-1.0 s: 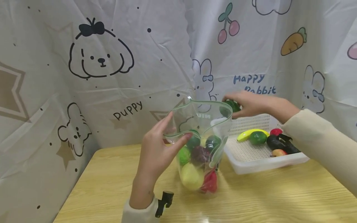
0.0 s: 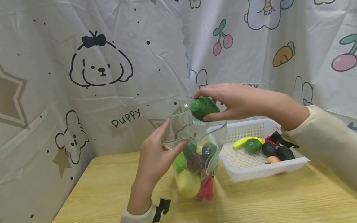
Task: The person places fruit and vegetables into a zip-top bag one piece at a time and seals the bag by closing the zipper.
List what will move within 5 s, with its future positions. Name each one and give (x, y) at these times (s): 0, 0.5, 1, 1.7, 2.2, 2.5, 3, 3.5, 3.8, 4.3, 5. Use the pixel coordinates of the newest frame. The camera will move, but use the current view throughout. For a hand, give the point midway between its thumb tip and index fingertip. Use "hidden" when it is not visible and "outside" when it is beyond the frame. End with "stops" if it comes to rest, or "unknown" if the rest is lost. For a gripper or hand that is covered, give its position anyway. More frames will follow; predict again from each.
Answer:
green lime: (204, 108) (205, 114) (207, 148) stops
yellow banana: (247, 140) (247, 140) (247, 140) (247, 140) (247, 140) (247, 140) (247, 140) (247, 140) (238, 141) (239, 142) (240, 143)
right hand: (195, 110) (196, 116) (197, 118) (200, 119) (201, 112) (217, 113) (223, 130) (231, 139) (234, 143) unknown

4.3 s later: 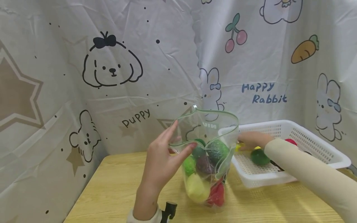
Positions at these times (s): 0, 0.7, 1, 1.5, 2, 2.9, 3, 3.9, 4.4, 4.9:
yellow banana: (254, 147) (255, 148) (257, 129) (247, 73) (215, 90) (219, 120) (219, 120) (195, 153) stops
green lime: (260, 157) (260, 157) (260, 157) (260, 157) (260, 157) (260, 157) (260, 157) (260, 157) (260, 157) (255, 170)

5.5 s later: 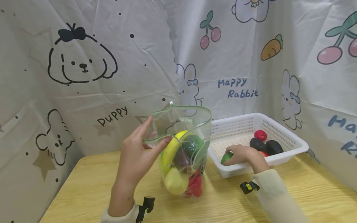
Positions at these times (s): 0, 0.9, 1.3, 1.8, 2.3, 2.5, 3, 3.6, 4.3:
green lime: (228, 158) (227, 100) (213, 102) (206, 107) (201, 110) (200, 111) (200, 111) (201, 111) (176, 155)
left hand: (158, 127) (159, 128) (163, 129) (163, 128) (164, 126) stops
right hand: (219, 159) (222, 101) (212, 107) (204, 110) (200, 113) stops

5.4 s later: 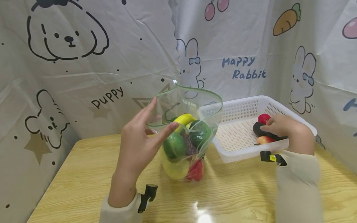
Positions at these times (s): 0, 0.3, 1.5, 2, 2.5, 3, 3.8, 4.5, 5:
red and yellow apple: (266, 140) (259, 140) (243, 139) (242, 112) (238, 84) (208, 94) (206, 95) (186, 123) (186, 123)
right hand: (257, 128) (248, 136) (233, 142) (233, 111) (233, 85) (205, 97) (203, 97) stops

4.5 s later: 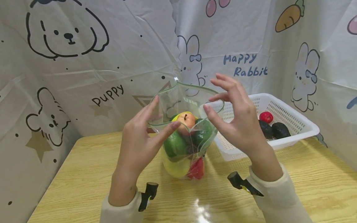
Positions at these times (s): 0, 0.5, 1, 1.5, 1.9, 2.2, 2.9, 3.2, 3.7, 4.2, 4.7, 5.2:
dark avocado: (266, 130) (266, 130) (266, 130) (266, 130) (266, 130) (264, 131) (257, 132) (256, 134) (255, 135) (254, 135) (249, 118) (253, 82)
right hand: (204, 96) (204, 97) (219, 91) (254, 91) (254, 122) (249, 126) (245, 132) (245, 134) (243, 136) (241, 136) (239, 119) (242, 84)

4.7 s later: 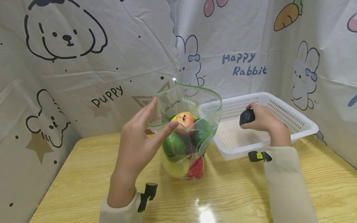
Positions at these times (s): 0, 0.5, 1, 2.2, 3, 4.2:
dark avocado: (248, 118) (250, 82) (223, 82) (207, 94) (197, 103) (196, 116)
right hand: (238, 118) (240, 84) (219, 84) (201, 96) (201, 100) (206, 100)

